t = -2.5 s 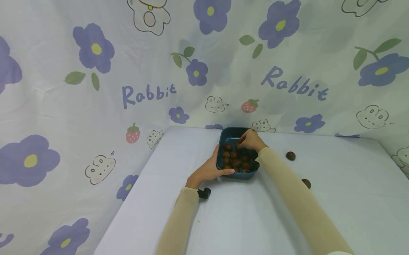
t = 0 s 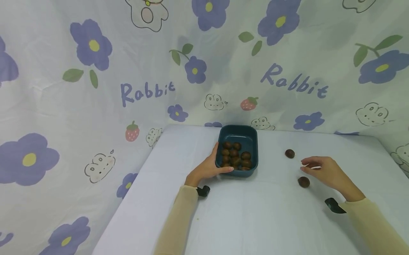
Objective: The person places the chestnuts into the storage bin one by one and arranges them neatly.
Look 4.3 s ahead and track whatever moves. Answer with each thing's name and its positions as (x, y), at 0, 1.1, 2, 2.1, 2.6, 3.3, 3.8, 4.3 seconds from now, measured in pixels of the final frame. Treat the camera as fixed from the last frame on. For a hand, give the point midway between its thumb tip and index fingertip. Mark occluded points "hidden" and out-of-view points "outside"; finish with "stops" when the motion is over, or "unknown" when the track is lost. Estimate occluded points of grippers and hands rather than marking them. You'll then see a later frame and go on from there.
brown chestnut: (304, 182) (303, 181) (285, 158) (283, 155) (271, 144) (256, 139) (251, 141) (248, 145)
right hand: (296, 167) (296, 184) (280, 159) (278, 156) (267, 145) (249, 139) (243, 142) (240, 147)

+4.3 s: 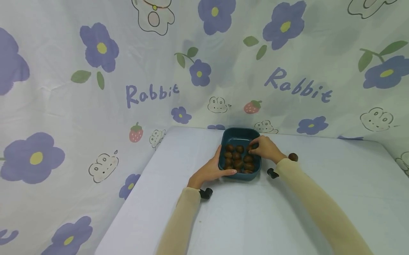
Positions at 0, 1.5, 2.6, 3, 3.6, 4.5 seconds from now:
brown chestnut: (293, 157) (293, 157) (292, 157) (293, 156) (292, 156) (282, 147)
right hand: (243, 150) (277, 140) (289, 153) (288, 155) (287, 157) (277, 148)

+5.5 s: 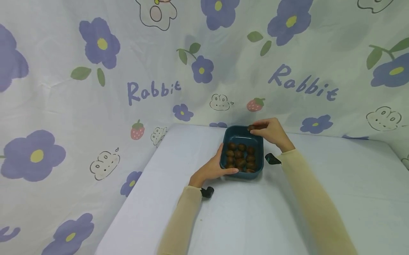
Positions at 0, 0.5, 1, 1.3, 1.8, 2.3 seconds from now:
brown chestnut: (251, 128) (239, 130) (239, 135) (238, 138) stops
right hand: (246, 128) (234, 130) (232, 136) (232, 137) (231, 140) (230, 135)

